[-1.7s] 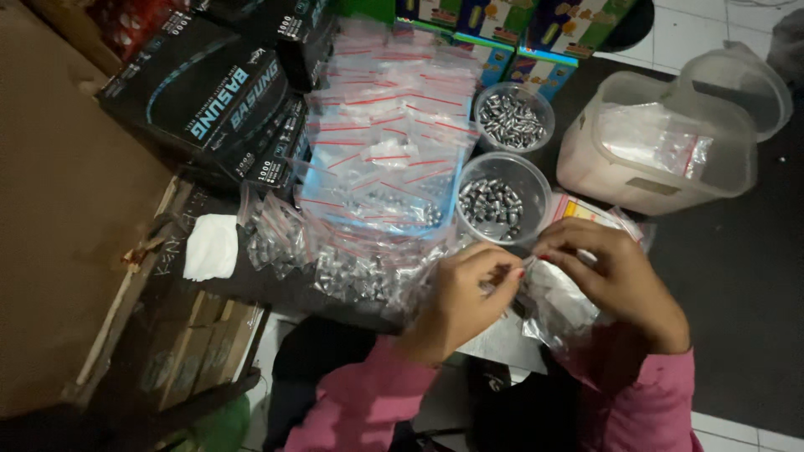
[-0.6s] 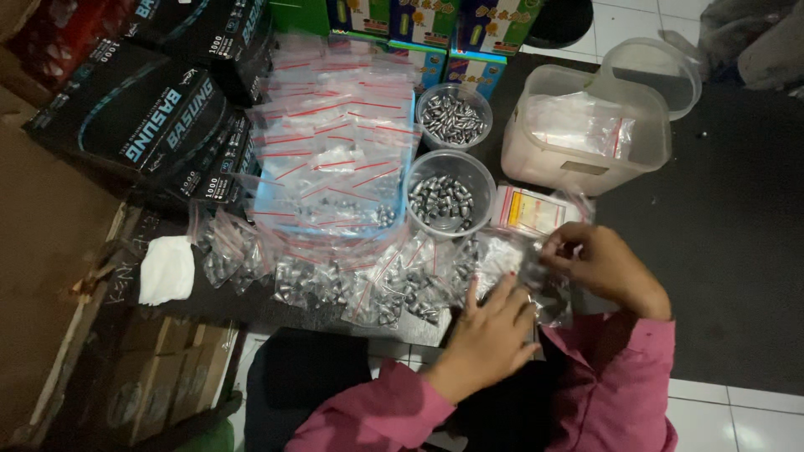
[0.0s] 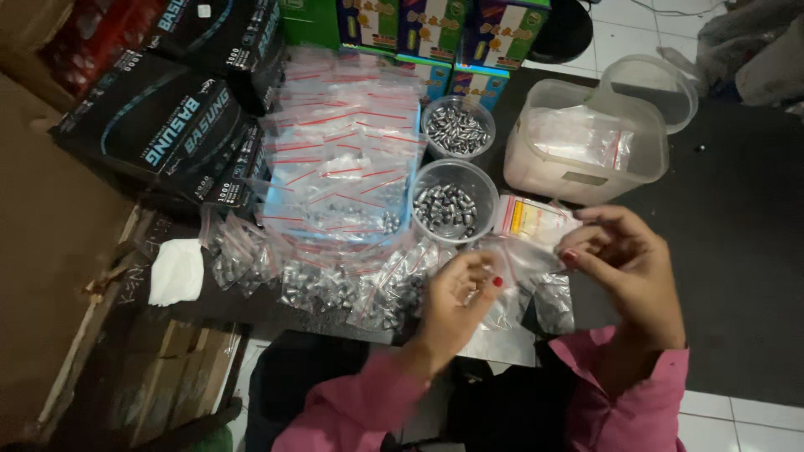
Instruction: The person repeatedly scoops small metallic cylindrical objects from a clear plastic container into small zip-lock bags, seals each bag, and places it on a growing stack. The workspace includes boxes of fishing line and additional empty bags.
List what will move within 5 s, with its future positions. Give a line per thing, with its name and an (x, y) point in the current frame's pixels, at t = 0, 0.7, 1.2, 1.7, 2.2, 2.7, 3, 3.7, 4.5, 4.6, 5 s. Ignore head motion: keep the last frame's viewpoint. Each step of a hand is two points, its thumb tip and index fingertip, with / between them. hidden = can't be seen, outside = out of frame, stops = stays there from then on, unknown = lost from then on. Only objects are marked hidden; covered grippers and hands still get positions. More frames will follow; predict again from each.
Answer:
small clear zip-lock bag with red strip: (534, 255) (478, 274) (467, 257) (471, 265) (473, 266) (373, 220) (381, 222) (399, 229) (434, 238) (428, 238) (401, 231)
left hand: (499, 283)/(497, 260) (477, 269)/(481, 263) (490, 283)/(477, 227) (491, 280)/(483, 241) (490, 282)/(484, 238) (363, 209)/(378, 189) (357, 202)/(397, 188) (375, 207)/(419, 192) (423, 218)/(457, 221) (411, 211)/(450, 211) (379, 207)/(418, 197)
right hand: (568, 256)/(579, 219) (476, 271)/(479, 255) (488, 257)/(508, 243) (488, 269)/(491, 262) (485, 269)/(476, 251) (485, 202)/(486, 200) (436, 223)/(444, 195) (440, 218)/(435, 210) (456, 206)/(443, 204) (460, 190)/(453, 186) (440, 235)/(439, 215)

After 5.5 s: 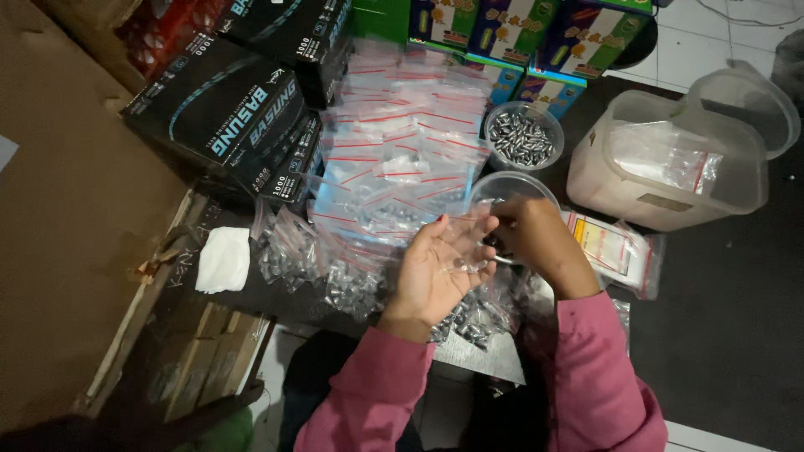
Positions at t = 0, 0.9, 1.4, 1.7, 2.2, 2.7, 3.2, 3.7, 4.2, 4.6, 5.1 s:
small clear zip-lock bag with red strip: (465, 245) (479, 251) (483, 250) (468, 247) (451, 237) (453, 237) (480, 248) (482, 250) (471, 244) stops
left hand: (444, 217)/(483, 214) (468, 227)/(499, 231) (471, 229)/(496, 234) (451, 220)/(488, 216) (428, 214)/(464, 202) (432, 216)/(468, 208) (466, 235)/(493, 231) (468, 238)/(492, 232) (453, 223)/(486, 216) (438, 215)/(479, 207) (442, 215)/(485, 212)
right hand: (495, 228)/(486, 222) (503, 223)/(509, 212) (504, 228)/(503, 221) (507, 209)/(500, 197) (484, 243)/(482, 227) (488, 214)/(482, 200) (505, 210)/(507, 185) (518, 216)/(510, 199) (496, 208)/(494, 190) (494, 243)/(494, 229) (492, 240)/(489, 227)

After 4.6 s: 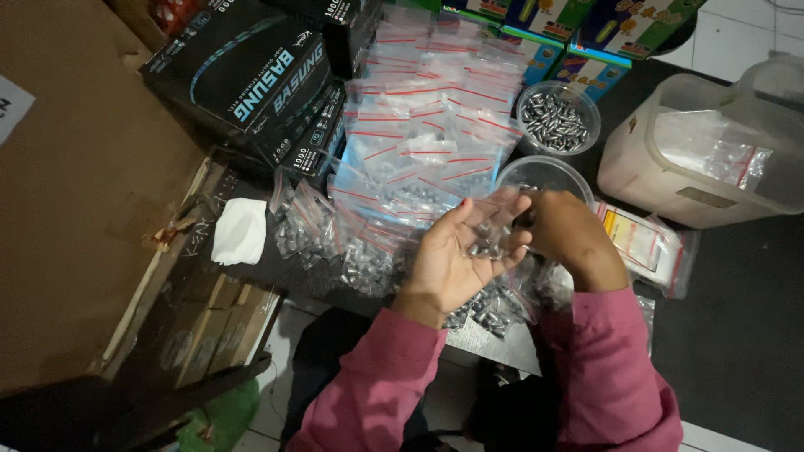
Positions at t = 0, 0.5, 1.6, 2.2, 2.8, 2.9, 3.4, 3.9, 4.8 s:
small clear zip-lock bag with red strip: (491, 227) (496, 231) (517, 242) (545, 255) (558, 283) (556, 280) (552, 284) (554, 284) hidden
left hand: (467, 200)/(510, 194) (471, 200)/(516, 200) (506, 229)/(529, 223) (546, 253)/(537, 243) (563, 264)/(563, 267) (555, 263)/(554, 263) (555, 263)/(554, 266) (553, 263)/(553, 267) (531, 256)/(544, 242)
right hand: (520, 233)/(520, 218) (518, 230)/(515, 215) (550, 218)/(536, 211) (549, 261)/(557, 256) (564, 275)/(571, 269) (564, 271)/(573, 248) (557, 276)/(578, 234) (561, 275)/(585, 236) (613, 255)/(647, 246)

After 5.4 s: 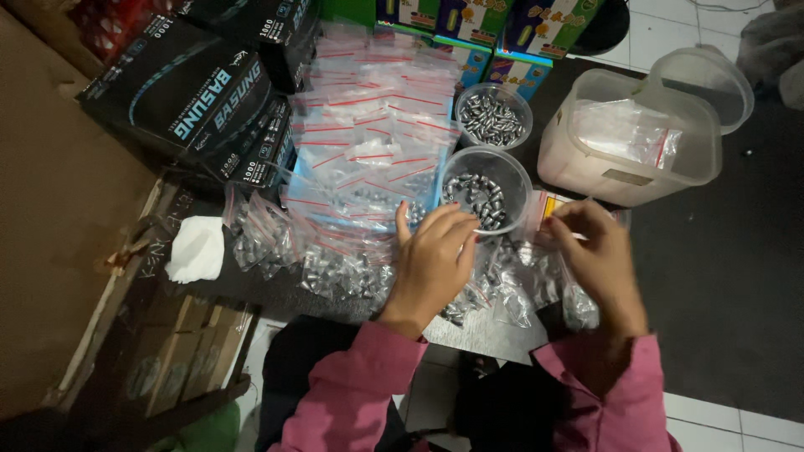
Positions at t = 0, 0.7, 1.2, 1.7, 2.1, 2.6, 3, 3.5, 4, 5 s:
small clear zip-lock bag with red strip: hidden hidden hidden hidden hidden hidden (527, 259) (540, 248) (491, 254) (490, 254)
left hand: (473, 235)/(477, 227) (481, 245)/(488, 230) (493, 249)/(501, 241) (523, 285)/(529, 270) (517, 315)/(509, 313) (517, 313)/(516, 297) (520, 304)/(523, 284) (523, 276)/(530, 258) (488, 237)/(487, 234) (498, 267)/(502, 206)
right hand: (546, 221)/(552, 217) (562, 272)/(580, 275) (561, 278)/(561, 274) (558, 270)/(559, 278) (680, 193)/(708, 204) (610, 214)/(610, 203) (525, 270)/(531, 252) (562, 243)/(561, 232) (500, 249)/(491, 245) (506, 251)/(516, 240)

